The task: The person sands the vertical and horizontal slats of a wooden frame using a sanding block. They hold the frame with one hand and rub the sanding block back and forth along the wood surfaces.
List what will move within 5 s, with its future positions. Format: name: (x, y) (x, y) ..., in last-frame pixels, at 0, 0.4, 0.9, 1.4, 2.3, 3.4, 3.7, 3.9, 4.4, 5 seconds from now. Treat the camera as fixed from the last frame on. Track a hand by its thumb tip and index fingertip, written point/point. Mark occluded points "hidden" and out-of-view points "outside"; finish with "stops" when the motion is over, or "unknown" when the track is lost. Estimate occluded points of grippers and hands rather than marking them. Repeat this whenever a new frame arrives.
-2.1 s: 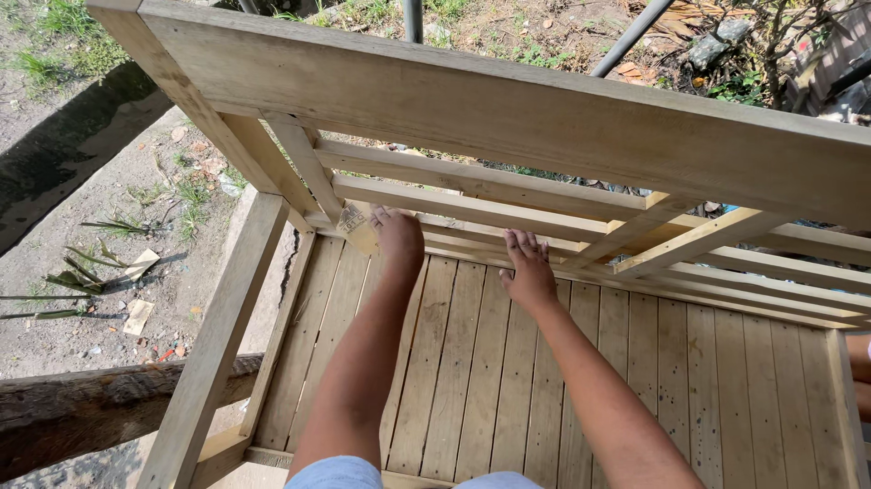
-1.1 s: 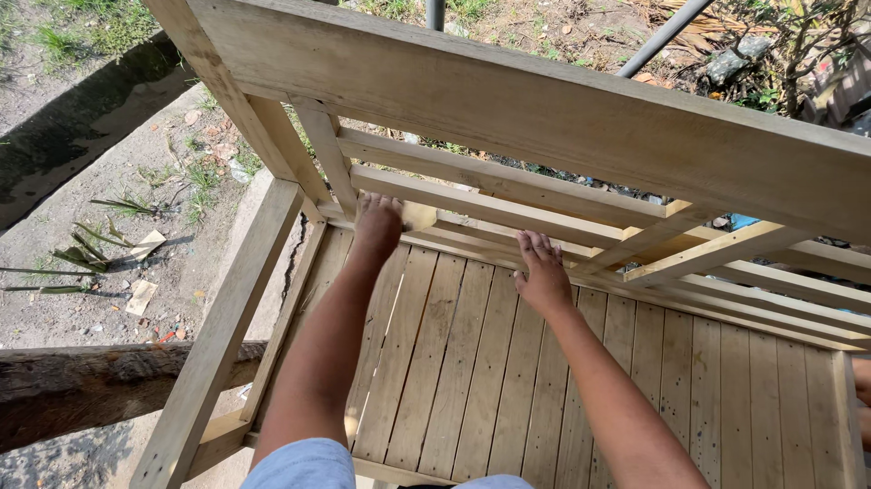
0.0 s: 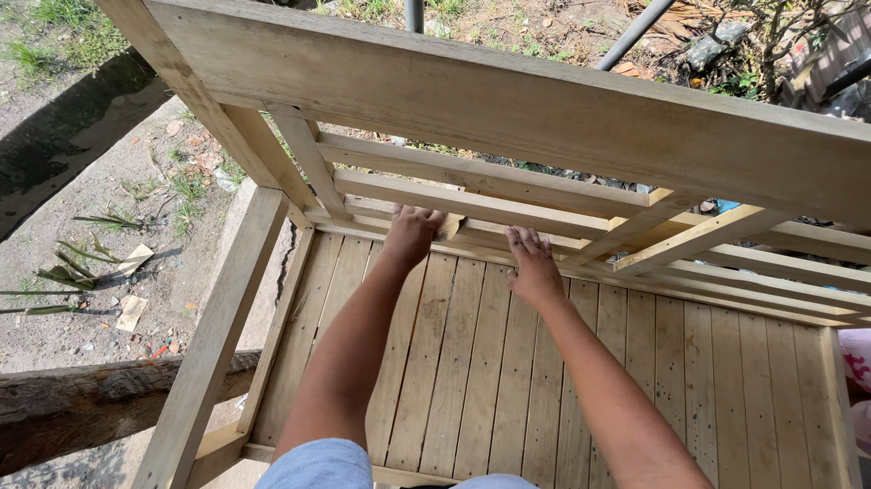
black and tan sandpaper sheet: (446, 224) (493, 238) (526, 241) (553, 251) (490, 242) (450, 240) (447, 233) (481, 248) (508, 251) (465, 247)
left hand: (432, 218)/(441, 209) (485, 245)/(496, 215) (509, 248)/(522, 221) (530, 251)/(550, 232) (534, 251)/(535, 232) (510, 247)/(515, 226) (503, 250)/(518, 225) (513, 257)/(534, 226) (521, 267)/(538, 240) (509, 242)/(497, 218)
right hand: (508, 274)/(508, 226) (511, 272)/(510, 224) (543, 281)/(554, 241) (600, 227)/(601, 230) (587, 229)/(590, 228) stops

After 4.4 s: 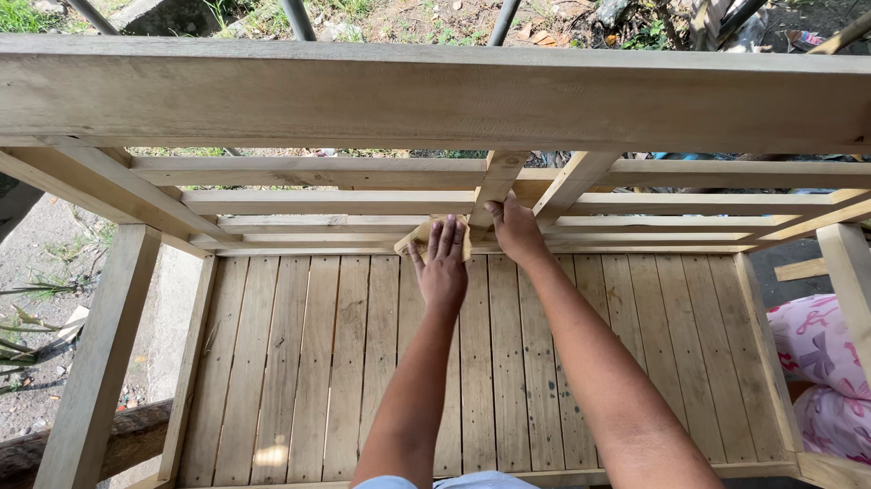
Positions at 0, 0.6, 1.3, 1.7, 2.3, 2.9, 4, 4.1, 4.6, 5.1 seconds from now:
black and tan sandpaper sheet: (422, 238) (371, 241) (419, 228) (268, 232) (254, 235) (288, 230) (262, 230) (273, 232) (335, 236) (341, 308)
left hand: (437, 251)/(448, 220) (416, 228)/(398, 206) (469, 236)/(462, 212) (295, 212)/(287, 214) (283, 220)/(267, 209) (301, 214)/(292, 211) (288, 222)/(289, 213) (280, 219)/(280, 213) (335, 242)/(339, 250) (319, 278)/(330, 278)
right hand: (487, 200)/(497, 199) (487, 203)/(496, 196) (491, 201)/(503, 189) (495, 208)/(512, 193) (446, 254)/(444, 217) (446, 255)/(445, 221) (453, 257)/(452, 221) (454, 257)/(452, 220) (411, 267)/(417, 214) (355, 282)/(349, 283)

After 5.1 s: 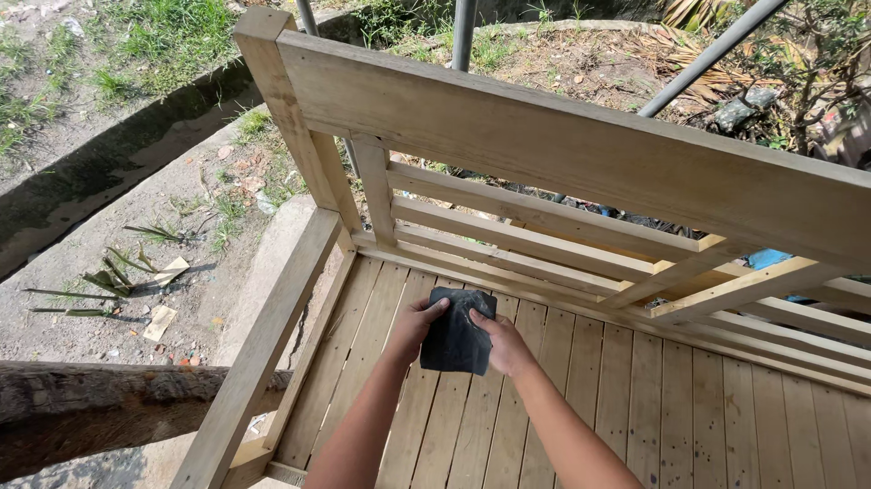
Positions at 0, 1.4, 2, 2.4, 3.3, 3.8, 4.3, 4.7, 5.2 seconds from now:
black and tan sandpaper sheet: (457, 331) (434, 237) (429, 245) (424, 246) (507, 269) (515, 271) (487, 262) (559, 285) (443, 247)
left hand: (449, 298)/(455, 300) (404, 240)/(411, 213) (430, 205)/(447, 172) (414, 211)/(446, 178) (411, 197)/(443, 179) (419, 196)/(433, 171) (406, 197)/(425, 173) (405, 200)/(426, 172) (427, 206)/(449, 178)
right hand: (477, 311)/(466, 309) (413, 239)/(413, 226) (424, 243)/(418, 232) (411, 239)/(406, 219) (512, 263)/(513, 236) (523, 268)/(536, 235) (498, 260)/(501, 233) (569, 286)/(580, 257) (421, 234)/(424, 216)

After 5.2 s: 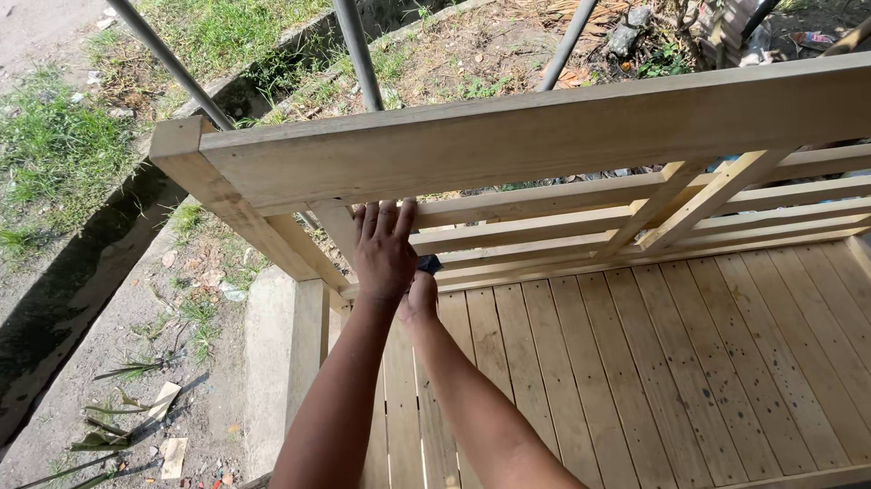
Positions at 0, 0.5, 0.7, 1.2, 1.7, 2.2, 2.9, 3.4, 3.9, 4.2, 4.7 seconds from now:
black and tan sandpaper sheet: (426, 264) (430, 265) (421, 272) (435, 267) (441, 252) (417, 249) (444, 253) (438, 257) (513, 245) (551, 239) (565, 241)
left hand: (397, 233)/(407, 199) (403, 235)/(417, 195) (398, 236)/(418, 196) (399, 236)/(420, 199) (402, 241)/(418, 200) (394, 239)/(414, 198) (391, 235)/(415, 197) (395, 241)/(410, 198) (423, 245)/(411, 198) (443, 248)/(436, 197) (440, 249)/(432, 197)
right hand: (401, 260)/(396, 242) (416, 259)/(409, 229) (436, 262)/(422, 229) (446, 253)/(438, 236) (449, 234)/(449, 225) (412, 235)/(403, 220) (453, 235)/(449, 226) (455, 246)/(454, 236) (527, 232)/(532, 239) (555, 225)/(561, 230) (574, 225)/(583, 226)

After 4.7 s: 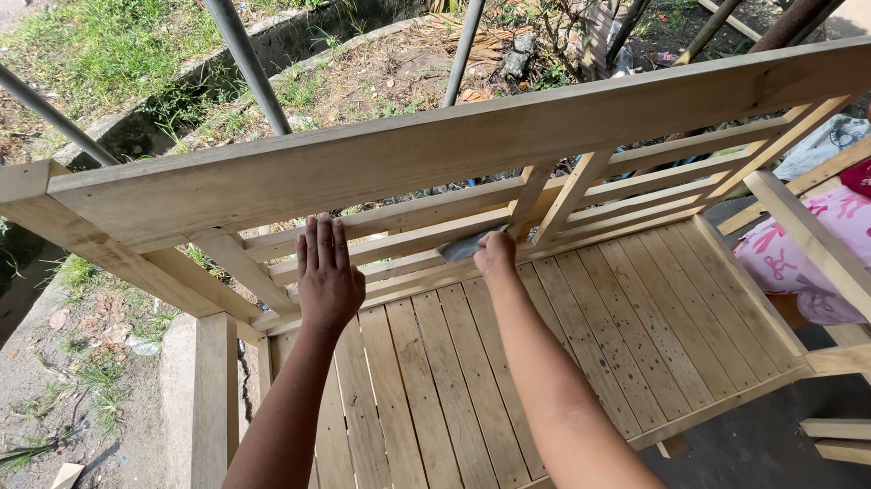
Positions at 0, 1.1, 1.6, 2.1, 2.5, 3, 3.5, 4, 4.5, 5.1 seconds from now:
black and tan sandpaper sheet: (467, 246) (431, 256) (397, 271) (402, 263) (402, 259) (334, 272) (430, 255) (388, 298) (472, 269) (478, 273)
left hand: (348, 265)/(333, 217) (348, 264)/(329, 220) (340, 266)/(335, 221) (299, 259)/(309, 218) (296, 266)/(303, 219) (299, 261)/(306, 217) (299, 261)/(307, 218) (297, 261)/(306, 220) (295, 266)/(302, 224) (300, 264)/(298, 236)
right hand: (473, 231)/(480, 230) (452, 242)/(459, 234) (417, 261)/(420, 244) (409, 256)/(415, 241) (413, 249)/(418, 239) (331, 272)/(336, 267) (441, 244)/(448, 240) (402, 296)/(397, 283) (512, 235)/(494, 218) (510, 254)/(492, 234)

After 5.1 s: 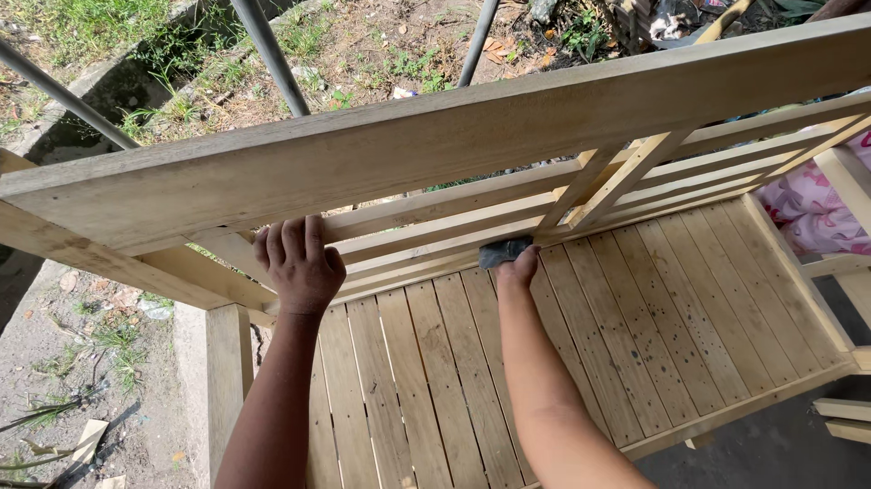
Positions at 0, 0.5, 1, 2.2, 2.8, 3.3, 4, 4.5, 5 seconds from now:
black and tan sandpaper sheet: (504, 251) (499, 255) (498, 254) (344, 301) (354, 297) (350, 294) (427, 270) (447, 257) (496, 240)
left hand: (314, 247)/(312, 216) (318, 247)/(314, 217) (320, 247)/(317, 213) (297, 316)/(299, 279) (288, 316)/(275, 279) (298, 314)/(282, 277) (293, 312)/(275, 278) (290, 310)/(271, 277) (295, 308)/(271, 271)
right hand: (540, 232)/(520, 208) (514, 231)/(509, 217) (529, 225)/(516, 217) (368, 264)/(349, 255) (382, 264)/(363, 250) (382, 266)/(355, 258) (454, 246)/(437, 228) (473, 237)/(457, 219) (526, 210)/(506, 196)

